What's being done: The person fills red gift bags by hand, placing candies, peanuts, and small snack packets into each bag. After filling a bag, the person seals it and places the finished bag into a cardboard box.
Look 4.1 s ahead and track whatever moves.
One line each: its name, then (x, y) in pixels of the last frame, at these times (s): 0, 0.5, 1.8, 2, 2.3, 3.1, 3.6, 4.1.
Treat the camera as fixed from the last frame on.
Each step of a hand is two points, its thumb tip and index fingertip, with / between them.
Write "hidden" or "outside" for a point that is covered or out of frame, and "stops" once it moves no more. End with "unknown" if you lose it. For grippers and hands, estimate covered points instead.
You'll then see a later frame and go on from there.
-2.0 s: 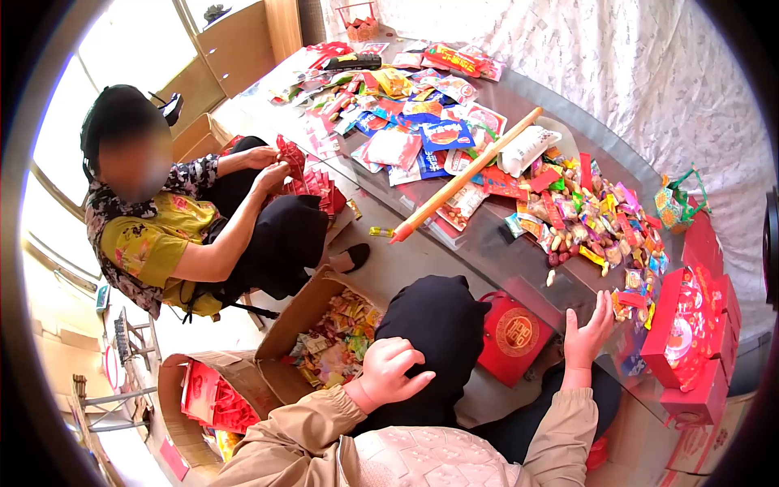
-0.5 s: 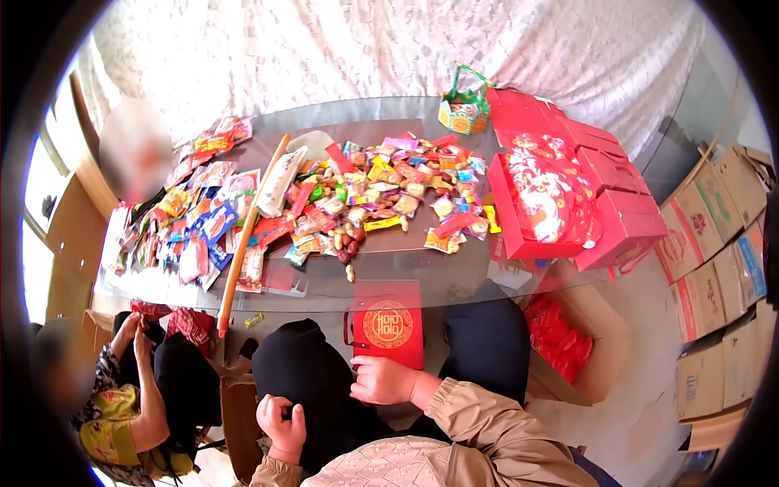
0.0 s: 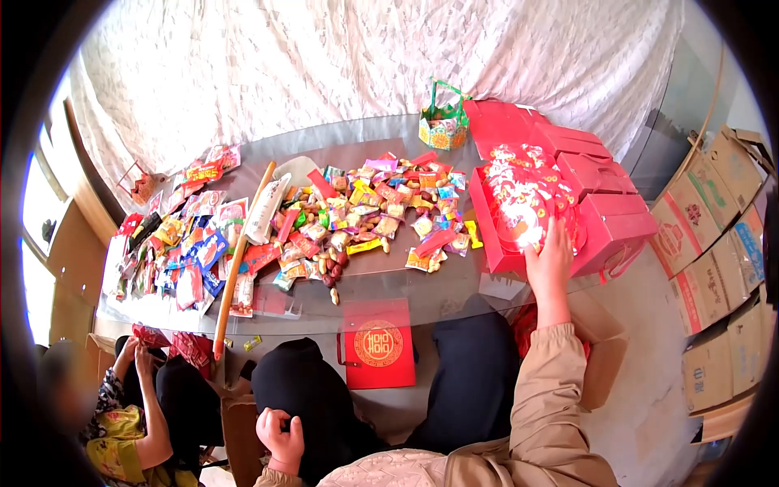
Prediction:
red pouch-shaped gift bag with clear window: (528, 209) (533, 215) (335, 392) (345, 386) (339, 376) (381, 390) (383, 384) (381, 382)
left hand: (298, 416)/(288, 421) (308, 418)/(298, 418) (346, 428)/(291, 360) (352, 403)/(313, 365) (350, 400)/(348, 387) (325, 385)/(322, 382) (328, 389)/(323, 384) (334, 386)/(328, 379)
right hand: (529, 244)/(552, 217) (505, 249)/(509, 244) (361, 468)/(350, 427) (347, 444)/(341, 399) (348, 417)/(348, 404) (399, 388)/(386, 387) (404, 380)/(391, 379) (405, 378)/(390, 376)

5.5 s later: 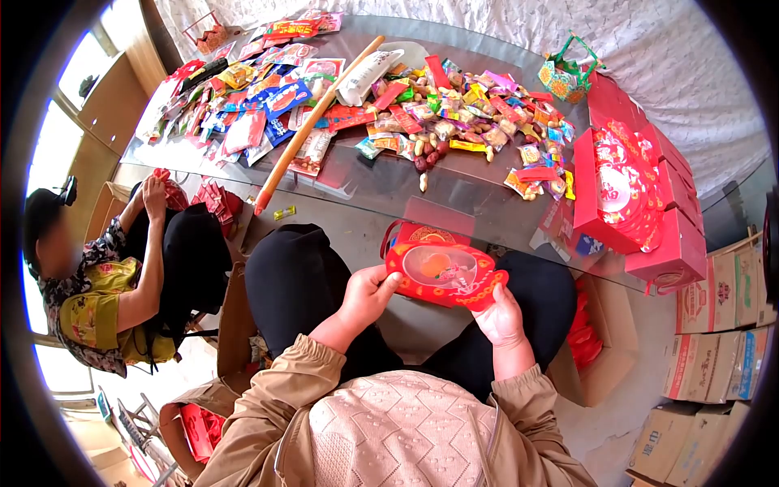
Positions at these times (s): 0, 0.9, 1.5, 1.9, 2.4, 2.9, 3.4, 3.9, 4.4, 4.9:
red pouch-shaped gift bag with clear window: (443, 273) (460, 245) (438, 305) (428, 321) (425, 321) (423, 314) (417, 302) (427, 300) stops
handful of red dates and peanuts: (426, 162) (426, 162) (426, 162) (426, 162) (426, 162) (426, 162) (426, 162) (426, 162) (434, 164) (449, 174)
left hand: (403, 277)/(404, 276) (410, 287)/(402, 286) (421, 330)/(436, 281) (420, 351)/(441, 294) (417, 349)/(439, 297) (420, 340)/(437, 291) (425, 334)/(431, 272) stops
right hand: (500, 282)/(476, 267) (497, 276)/(481, 262) (429, 331)/(433, 313) (415, 358)/(430, 339) (413, 358)/(427, 338) (413, 351)/(425, 335) (436, 321)/(437, 292) (429, 216)/(436, 178) (426, 180)/(428, 162) (442, 186)/(443, 167)

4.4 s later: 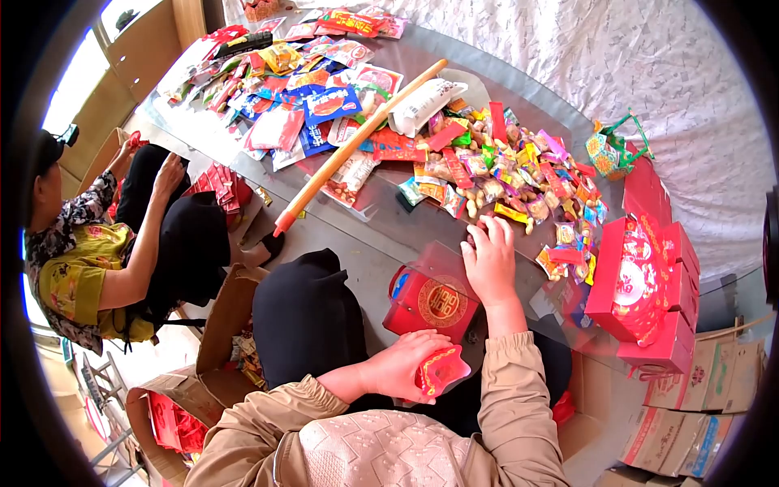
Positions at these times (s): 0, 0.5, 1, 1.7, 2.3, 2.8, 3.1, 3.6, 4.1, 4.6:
red pouch-shaped gift bag with clear window: (441, 370) (441, 374) (431, 354) (427, 364) (427, 371) (432, 366) (434, 367) (435, 360) (425, 361) (412, 387)
handful of red dates and peanuts: (477, 228) (488, 242) (503, 257) (452, 356) hidden hidden hidden hidden hidden hidden
small white and purple snack packet: hidden hidden hidden hidden hidden hidden hidden (494, 198) (452, 354) hidden
left hand: (431, 398)/(453, 345) (430, 401)/(453, 349) (430, 387)/(435, 324) (430, 391)/(442, 334) (429, 396)/(444, 339) (430, 396)/(449, 342) (431, 397)/(454, 345) (433, 389)/(451, 334) (428, 392)/(449, 340) (414, 384)/(442, 354)
right hand: (466, 245)/(473, 227) (480, 254)/(487, 236) (487, 264)/(489, 253) (447, 374)/(442, 357) (441, 371)/(447, 352) (475, 317)/(474, 311) (481, 255)/(486, 236) (492, 207)/(502, 192) (457, 363)/(453, 347) (436, 393)/(435, 374)

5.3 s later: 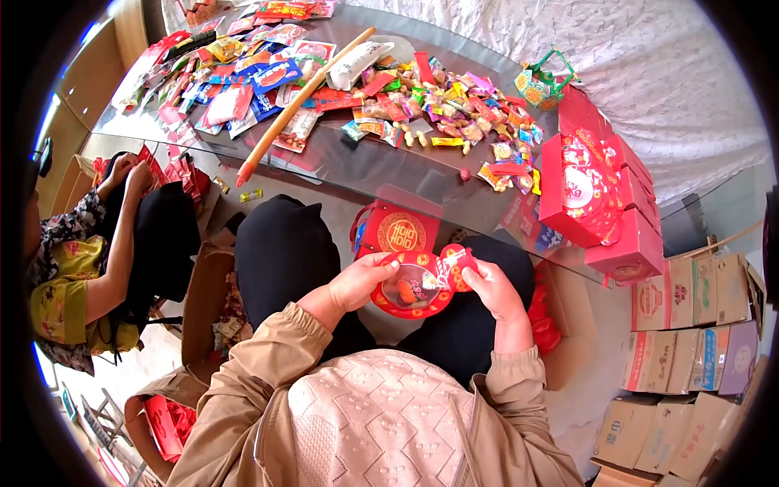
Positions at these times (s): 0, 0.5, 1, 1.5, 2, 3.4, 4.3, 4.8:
red pouch-shaped gift bag with clear window: (417, 284) (411, 286) (408, 282) (422, 260) (416, 263) (415, 272) (405, 257) (407, 255)
left hand: (398, 263)/(411, 260) (394, 263)/(408, 263) (390, 252)/(406, 251) (400, 261)/(410, 249) (405, 272)/(411, 258) (412, 261)/(413, 254) (386, 242)/(388, 243) (386, 243)/(392, 240)
right hand: (461, 268)/(450, 264) (449, 283)/(440, 278) (446, 288)/(440, 273) (459, 263)/(450, 256) (437, 282)/(425, 267) (439, 285)/(426, 273) (489, 249)/(471, 261) (467, 243)/(467, 227)

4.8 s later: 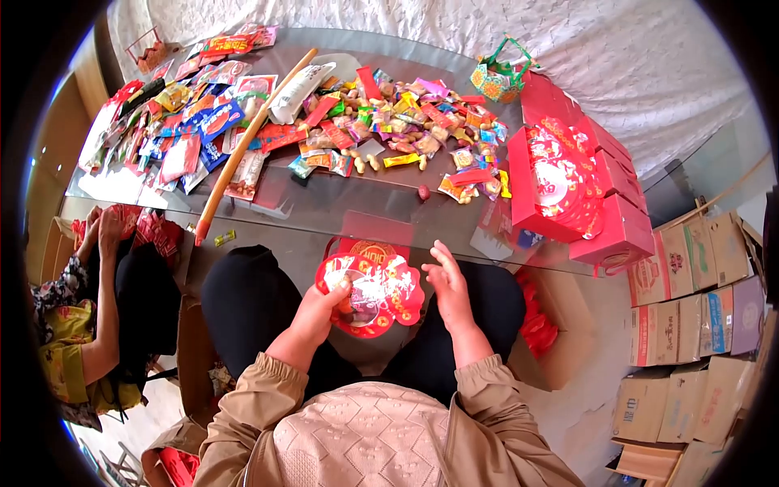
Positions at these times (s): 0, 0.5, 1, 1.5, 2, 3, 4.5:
red pouch-shaped gift bag with clear window: (370, 291) (368, 287) (362, 276) (349, 268) (346, 278) (339, 280) (340, 293)
left hand: (347, 283)/(354, 278) (344, 281)/(348, 278) (337, 271)/(343, 267) (324, 266)/(331, 260) (324, 273)/(334, 265) (323, 272)/(328, 282) (336, 285)/(341, 275)
right hand: (433, 268)/(432, 249) (415, 281)/(423, 250) (414, 221)/(413, 207) (393, 163)/(397, 152) (386, 235)/(388, 242) (386, 265)/(395, 247) (364, 308)/(368, 243)

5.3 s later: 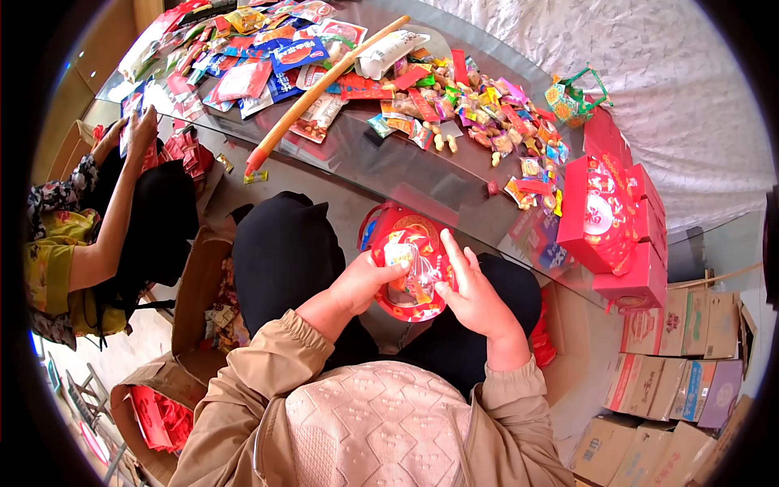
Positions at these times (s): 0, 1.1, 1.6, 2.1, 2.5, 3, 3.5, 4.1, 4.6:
red pouch-shaped gift bag with clear window: (413, 272) (410, 247) (412, 241) (424, 257) (437, 273) (443, 277) (442, 284) stops
left hand: (408, 262)/(413, 251) (386, 236)/(393, 243) (387, 233)/(394, 229) (398, 245)/(407, 248) (412, 254)/(417, 271) (421, 264)/(425, 273) (429, 273)/(435, 270) (428, 265)/(432, 266) (426, 272)/(428, 274)
right hand: (438, 285)/(449, 231) (468, 170)/(478, 148) (471, 153)/(472, 150) (495, 229)/(492, 226) (499, 250)/(486, 247) (499, 283)/(491, 234) (488, 299)/(482, 240) (475, 300)/(471, 253) (469, 303)/(476, 253)

